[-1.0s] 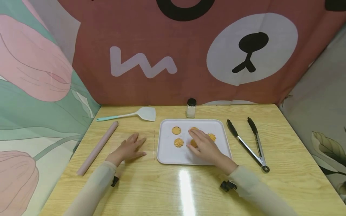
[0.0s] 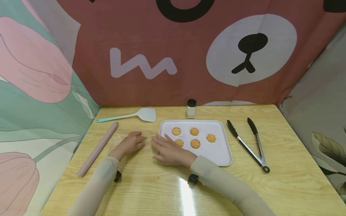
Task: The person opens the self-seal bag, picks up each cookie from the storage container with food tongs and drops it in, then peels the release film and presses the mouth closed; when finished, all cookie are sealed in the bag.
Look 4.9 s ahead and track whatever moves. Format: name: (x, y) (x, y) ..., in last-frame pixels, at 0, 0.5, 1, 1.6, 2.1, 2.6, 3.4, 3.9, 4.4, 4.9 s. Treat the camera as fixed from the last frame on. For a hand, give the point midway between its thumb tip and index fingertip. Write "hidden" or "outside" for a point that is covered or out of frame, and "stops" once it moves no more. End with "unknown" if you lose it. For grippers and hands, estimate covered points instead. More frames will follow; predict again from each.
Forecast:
left hand: (147, 142) (148, 145) (147, 145) (145, 140) (147, 143) (146, 143) (139, 131) (139, 132) (139, 132) (141, 134)

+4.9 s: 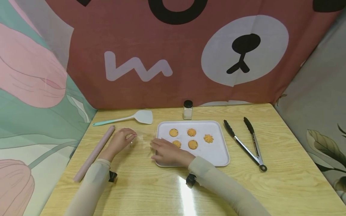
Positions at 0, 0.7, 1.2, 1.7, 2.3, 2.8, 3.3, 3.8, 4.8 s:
black-tipped metal food tongs: (247, 143) (247, 143) (247, 143) (247, 143) (247, 143) (247, 144) (247, 143) (247, 143) (244, 134)
right hand: (152, 150) (177, 143) (206, 138) (233, 134) (254, 134) (250, 142) (248, 145) (249, 143) (247, 134)

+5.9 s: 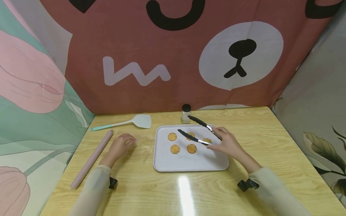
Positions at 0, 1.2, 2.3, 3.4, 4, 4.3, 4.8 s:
black-tipped metal food tongs: (208, 136) (194, 138) (194, 139) (184, 142) (174, 147) (171, 147) (166, 146)
round flat golden cookie: (172, 137) (172, 137) (173, 136) (162, 139) (150, 145) (148, 145) (143, 145)
right hand: (211, 137) (195, 138) (195, 139) (187, 142) (175, 146) (171, 147) (166, 145)

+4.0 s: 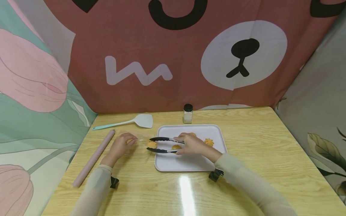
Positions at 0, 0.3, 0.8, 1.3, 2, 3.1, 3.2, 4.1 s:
black-tipped metal food tongs: (176, 146) (173, 147) (168, 146) (162, 146) (158, 146) (168, 147) (170, 148) (186, 146)
round flat golden cookie: (152, 145) (149, 145) (145, 144) (140, 145) (137, 145) stops
right hand: (176, 146) (173, 147) (168, 145) (162, 145) (157, 146) (169, 148) (171, 148) (189, 147)

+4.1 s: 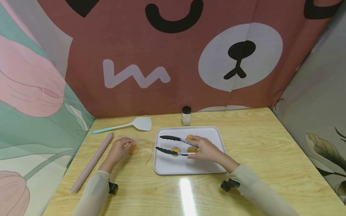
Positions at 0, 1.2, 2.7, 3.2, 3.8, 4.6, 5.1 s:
black-tipped metal food tongs: (185, 148) (199, 154) (200, 156) (197, 153) (186, 150) (171, 147) (166, 147)
round ridged golden cookie: (175, 151) (175, 151) (175, 151) (173, 148) (162, 145) (148, 145) (143, 146)
right hand: (188, 149) (202, 155) (202, 157) (199, 153) (188, 150) (172, 147) (166, 147)

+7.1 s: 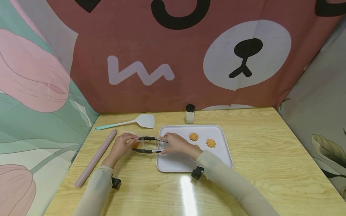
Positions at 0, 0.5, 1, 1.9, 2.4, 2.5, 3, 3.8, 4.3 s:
black-tipped metal food tongs: (161, 146) (168, 147) (179, 148) (204, 148) (214, 152) (215, 153) (218, 158) stops
right hand: (161, 146) (169, 147) (181, 147) (206, 149) (217, 154) (219, 155) (221, 158) stops

